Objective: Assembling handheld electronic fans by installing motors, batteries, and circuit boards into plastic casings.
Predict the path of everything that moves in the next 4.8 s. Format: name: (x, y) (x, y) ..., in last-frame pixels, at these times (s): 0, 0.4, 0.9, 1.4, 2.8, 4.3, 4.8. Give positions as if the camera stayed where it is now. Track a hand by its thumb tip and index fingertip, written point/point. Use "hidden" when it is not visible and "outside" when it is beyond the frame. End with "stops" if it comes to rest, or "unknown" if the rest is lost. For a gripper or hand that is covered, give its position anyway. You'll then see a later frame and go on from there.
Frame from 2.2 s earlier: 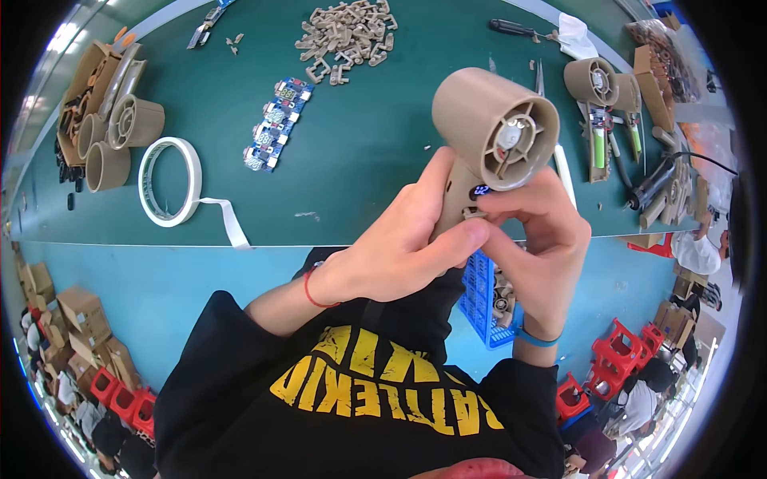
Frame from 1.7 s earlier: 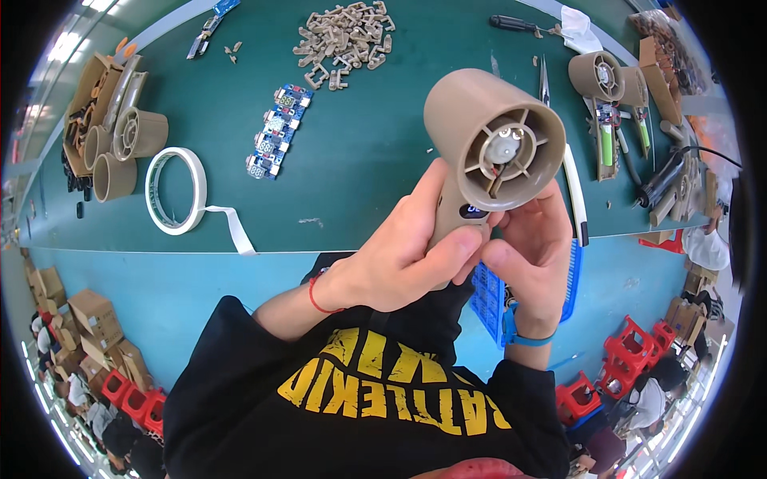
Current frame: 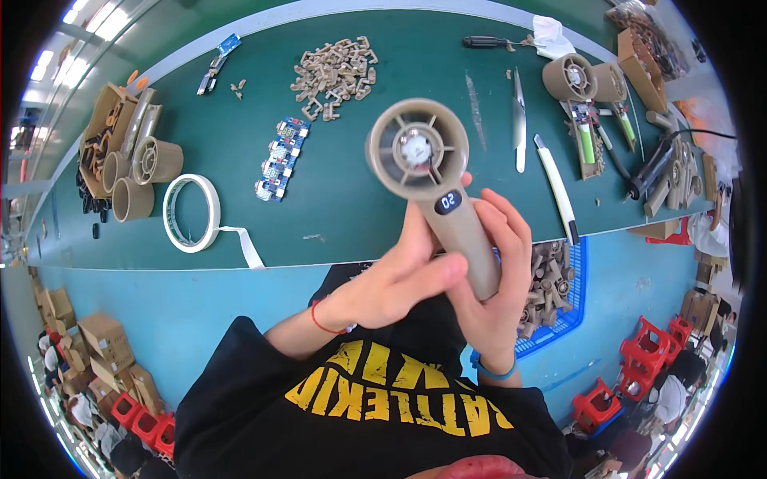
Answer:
assembled beige handheld fan: (443, 198) (428, 368) (464, 345) (443, 309) (442, 307) (423, 295) (421, 273)
black electric screwdriver: (651, 168) (651, 168) (657, 179) (580, 177) (667, 327) (523, 163) (624, 231)
left hand: (460, 257)/(455, 169) (443, 329)/(469, 308) (479, 370)/(476, 351) (464, 325)/(443, 331) (483, 321)/(471, 309) (466, 305)/(446, 295) (466, 273)/(471, 235)
right hand: (445, 262)/(482, 205) (467, 385)/(449, 344) (658, 160)/(662, 169) (649, 167)/(647, 80) (707, 363)/(708, 345) (568, 154)/(584, 98) (689, 229)/(690, 180)

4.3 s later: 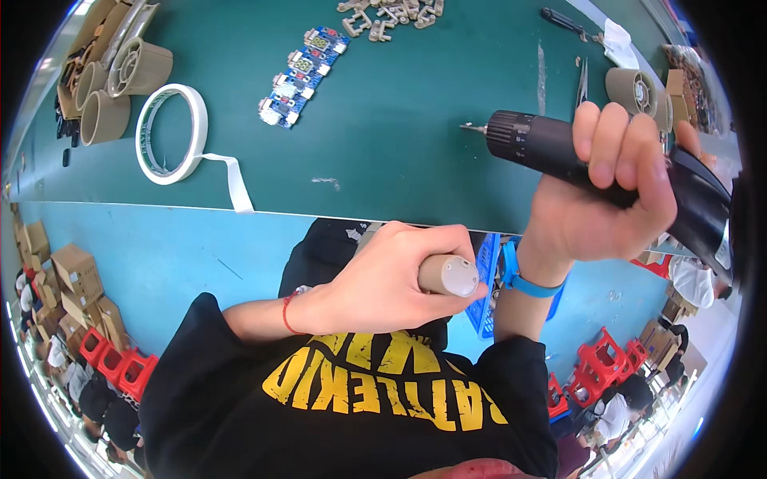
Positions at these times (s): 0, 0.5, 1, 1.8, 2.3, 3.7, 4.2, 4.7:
assembled beige handheld fan: (434, 273) (446, 248) (456, 274) (450, 287) (452, 300) (469, 242) (607, 276) (667, 413)
black electric screwdriver: (605, 162) (658, 264) (649, 307) (651, 346) (633, 349) (679, 198) stops
left hand: (480, 294)/(461, 279) (497, 262)/(516, 221) (506, 296)/(520, 281) (494, 317)/(486, 294) (490, 320)/(480, 305) (450, 109)/(529, 162) (578, 311)/(610, 319) (548, 223)/(572, 220)
right hand: (660, 175)/(686, 129) (716, 288)/(727, 244) (703, 342)/(723, 296) (684, 392)/(690, 369) (668, 418)/(685, 378) (591, 270)/(614, 207) (642, 293)/(627, 239) (661, 390)/(673, 375)

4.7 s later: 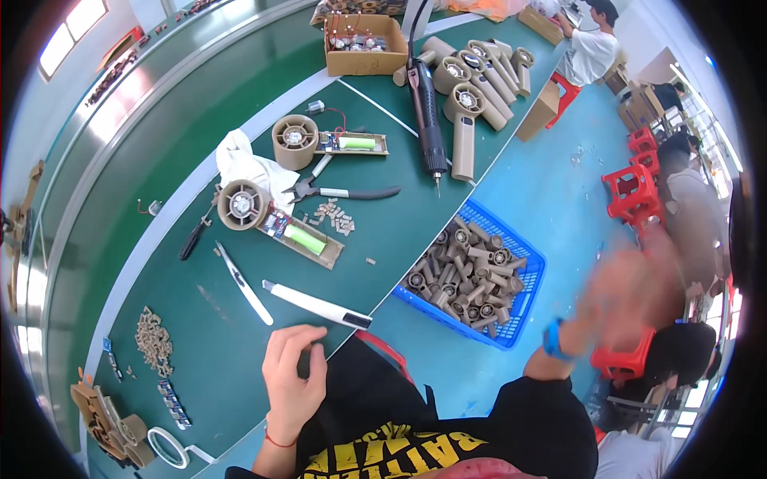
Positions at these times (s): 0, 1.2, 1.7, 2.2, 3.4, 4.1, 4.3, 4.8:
assembled beige handheld fan: (665, 269) (544, 83) (533, 71) (509, 56) hidden hidden hidden hidden
open fan casing with green battery: (273, 224) (273, 224) (273, 224) (273, 224) (261, 342) (254, 372) stops
open fan casing with green battery: (324, 143) (324, 143) (324, 143) (324, 143) (324, 143) (324, 143) (331, 136) (279, 270)
left hand: (315, 351)/(318, 335) (325, 366)/(330, 354) (331, 368)/(337, 355) (351, 375)/(353, 362) (226, 403)/(171, 384) (230, 387)/(181, 358) (234, 382)/(186, 354) (233, 381)/(184, 350)
right hand: (631, 258)/(625, 228) (548, 79)/(551, 71) (542, 70)/(539, 63) (549, 65)/(550, 58) (242, 390)/(227, 360) (272, 314)/(256, 287) (329, 153)/(332, 124) (271, 282)/(279, 251)

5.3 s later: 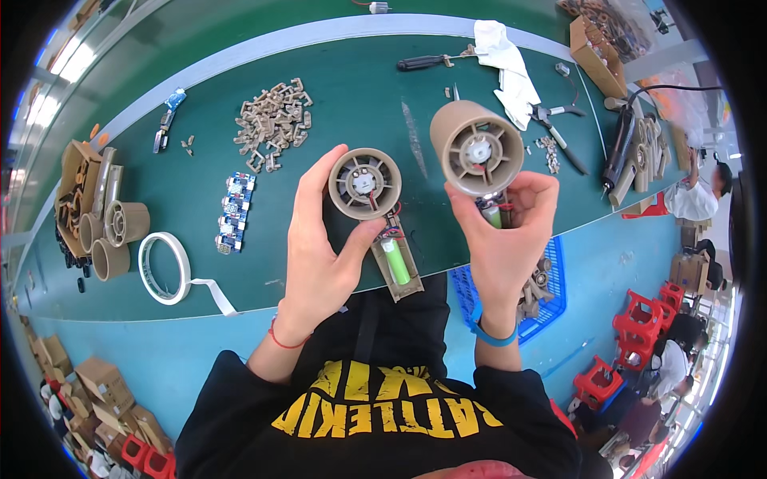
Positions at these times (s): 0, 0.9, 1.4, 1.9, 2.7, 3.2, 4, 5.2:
open fan casing with green battery: (381, 222) (384, 218) (386, 216) (377, 202) (355, 184) stops
open fan casing with green battery: (485, 186) (503, 192) (687, 372) (696, 371) (430, 266) (442, 272) (439, 239) (428, 216)
right hand: (454, 190)/(502, 180) (534, 186)/(477, 184) (639, 448)/(658, 419) (618, 477)/(651, 459) (462, 281)/(415, 250) (478, 271)/(423, 264) (459, 258)/(437, 247) (502, 161)/(502, 138)

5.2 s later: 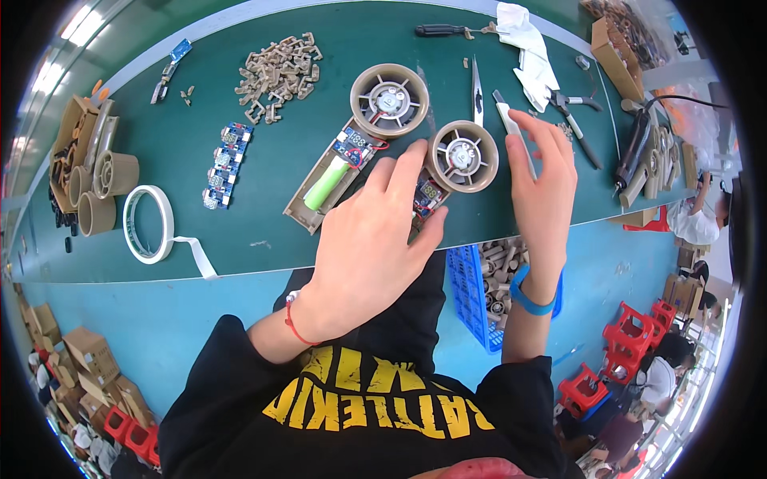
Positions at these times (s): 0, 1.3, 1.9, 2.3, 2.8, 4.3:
black electric screwdriver: (633, 147) (638, 154) (640, 200) (614, 185) (627, 184) (625, 175)
open fan casing with green battery: (437, 186) (444, 202) (436, 208) (445, 205) (449, 204) (454, 201)
left hand: (433, 213)/(421, 148) (426, 227)/(429, 172) (426, 232)/(426, 168) (433, 232)/(427, 170) (434, 235)/(427, 172) (438, 230)/(430, 171)
right hand: (517, 140)/(519, 116) (626, 133)/(645, 143) unknown

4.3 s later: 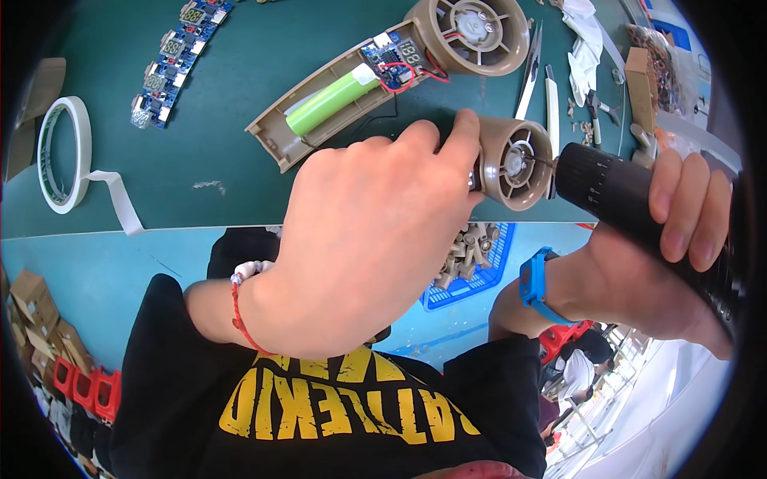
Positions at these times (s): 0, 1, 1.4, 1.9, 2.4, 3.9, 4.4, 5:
black electric screwdriver: (653, 216) (646, 244) (648, 236) (649, 215) (647, 220) (690, 271) (682, 232) (680, 236)
open fan casing with green battery: (483, 171) (480, 172) (478, 173) (480, 168) (479, 170) (462, 156) stops
left hand: (450, 200)/(462, 126) (446, 200)/(459, 129) (440, 202)/(454, 131) (444, 195)/(457, 128) (448, 197)/(456, 128) (451, 179)/(465, 118) (448, 183)/(461, 124) unknown

